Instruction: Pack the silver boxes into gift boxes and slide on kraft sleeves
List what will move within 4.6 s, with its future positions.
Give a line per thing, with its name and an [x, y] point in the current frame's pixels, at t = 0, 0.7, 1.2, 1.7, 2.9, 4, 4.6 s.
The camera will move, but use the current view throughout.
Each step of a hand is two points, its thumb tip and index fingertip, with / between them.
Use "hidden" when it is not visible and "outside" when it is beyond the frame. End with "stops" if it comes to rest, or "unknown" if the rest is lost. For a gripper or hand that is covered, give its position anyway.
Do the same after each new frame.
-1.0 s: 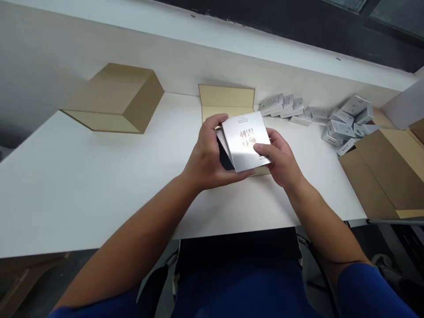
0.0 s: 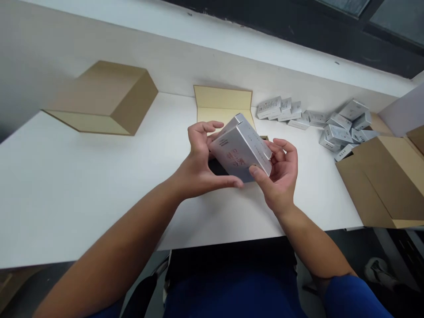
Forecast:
first stack of silver boxes: [240, 150] [245, 167] [209, 146] [216, 154] [223, 152] [220, 153] [219, 152]
left hand: [242, 191]/[221, 131] [239, 171]/[242, 141] [214, 133]/[201, 129] [217, 140]/[201, 142] [236, 160]/[234, 155] [234, 159]/[230, 163] [235, 160]/[234, 166]
right hand: [250, 166]/[274, 142] [252, 167]/[265, 138] [253, 161]/[261, 133] [259, 152]/[252, 137] [246, 158]/[237, 148] [231, 170]/[231, 159] [231, 168]/[230, 161]

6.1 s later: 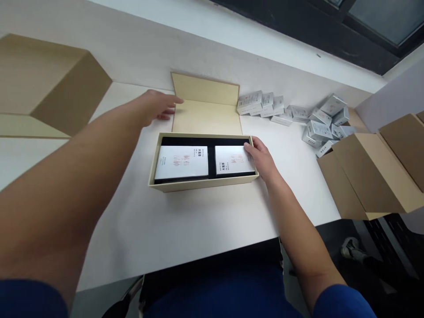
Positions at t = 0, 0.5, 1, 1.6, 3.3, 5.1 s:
kraft gift box with hinged lid: [205, 162] [206, 162] [208, 166] [207, 169] outside outside
second stack of silver boxes: [256, 103] [256, 103] [256, 103] [256, 103] [256, 103] [228, 116]
left hand: [186, 101]/[169, 91] [190, 74]/[175, 73] [143, 257]/[165, 159] [191, 198]/[199, 142] unknown
right hand: [244, 143]/[243, 140] [245, 143]/[243, 139] [316, 144]/[286, 133] [291, 135]/[273, 136] [258, 124]/[264, 119] [223, 136]/[236, 105]

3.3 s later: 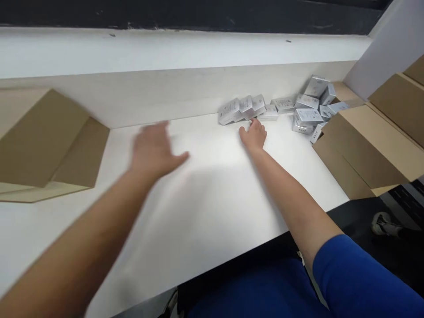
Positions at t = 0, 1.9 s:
second stack of silver boxes: [236, 110] [209, 132]
right hand: [242, 128]/[248, 121] [210, 151]/[213, 119]

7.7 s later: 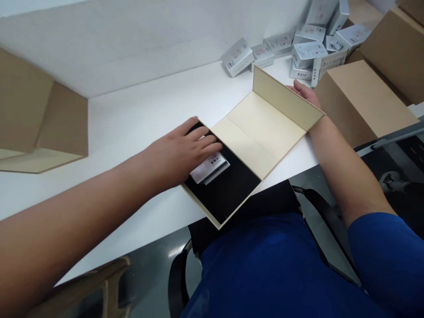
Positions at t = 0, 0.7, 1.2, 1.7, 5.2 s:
second stack of silver boxes: [207, 165] [192, 146] [187, 145] [191, 142] hidden
third stack of silver boxes: [246, 57] [246, 57] [246, 57] [246, 57] [218, 72]
second kraft gift box with hinged lid: [215, 172] [206, 170] [202, 167] [206, 165] hidden
left hand: [208, 173]/[218, 156] [210, 162]/[174, 114] [194, 152]/[178, 129] [210, 159]/[179, 127] unknown

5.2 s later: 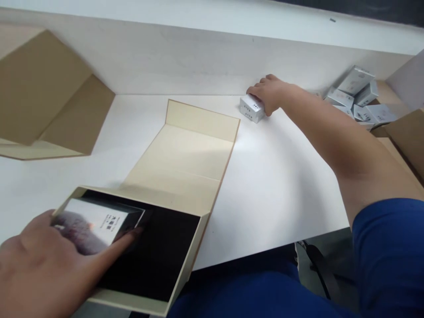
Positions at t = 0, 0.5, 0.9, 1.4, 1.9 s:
second stack of silver boxes: hidden hidden [174, 230] [178, 235] [184, 228]
third stack of silver boxes: [253, 107] [265, 123] [278, 158] [222, 212] [219, 221]
right hand: [251, 107]/[257, 96] [268, 140]/[266, 115] [284, 186]/[278, 133] [242, 221]/[222, 194] [202, 237]/[201, 203]

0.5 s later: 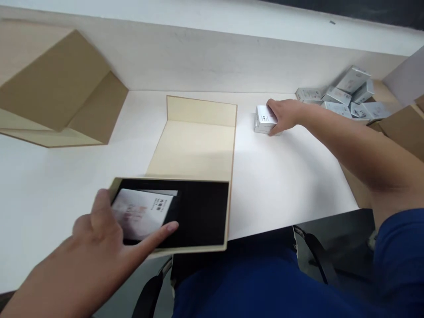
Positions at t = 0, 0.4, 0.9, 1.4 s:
second stack of silver boxes: hidden [185, 210] [190, 213] [194, 208]
third stack of silver boxes: [266, 119] [280, 142] [230, 191] [229, 198]
right hand: [269, 136]/[267, 112] [283, 170]/[278, 125] [245, 205]/[227, 181] [212, 214]/[209, 188]

